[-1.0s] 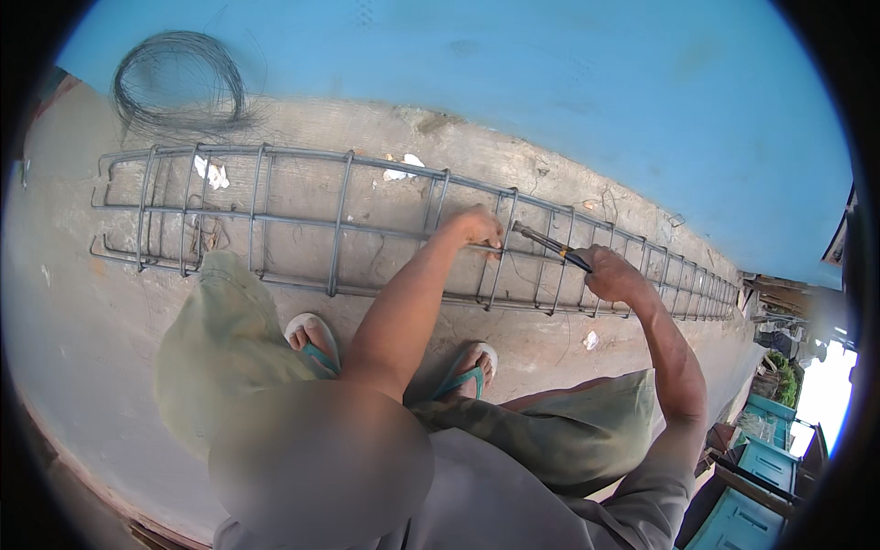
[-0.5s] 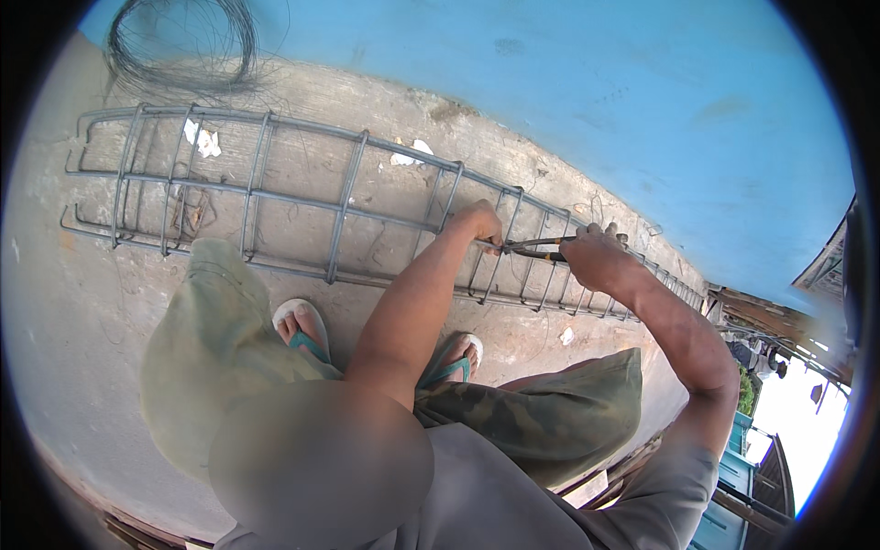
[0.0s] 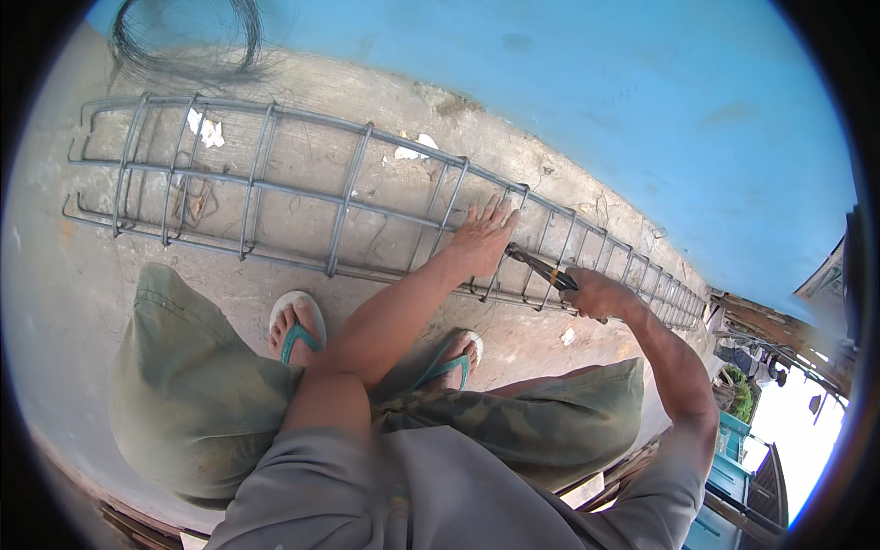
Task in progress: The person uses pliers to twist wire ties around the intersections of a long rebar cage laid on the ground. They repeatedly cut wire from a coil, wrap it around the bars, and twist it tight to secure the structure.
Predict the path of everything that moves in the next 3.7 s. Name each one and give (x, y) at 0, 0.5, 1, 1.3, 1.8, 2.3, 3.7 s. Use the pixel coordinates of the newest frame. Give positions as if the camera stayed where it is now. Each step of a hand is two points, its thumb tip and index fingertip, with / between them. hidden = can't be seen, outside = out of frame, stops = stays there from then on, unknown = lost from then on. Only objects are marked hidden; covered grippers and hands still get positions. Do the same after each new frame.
dark metal pliers: (549, 272) (554, 267) (554, 265) (555, 262) (559, 261) (550, 263) (537, 290)
left hand: (487, 246)/(514, 210) (554, 276)/(560, 258) (566, 272)/(576, 257) (568, 279)/(578, 262) (572, 281)/(579, 263) (563, 280)/(570, 265) (488, 43)/(445, 29)
right hand: (566, 291)/(572, 290) (577, 280)/(582, 258) (595, 285)/(598, 259) (595, 284)/(596, 271) (599, 282)/(602, 261) (584, 294)/(588, 272) (532, 319)/(525, 320)

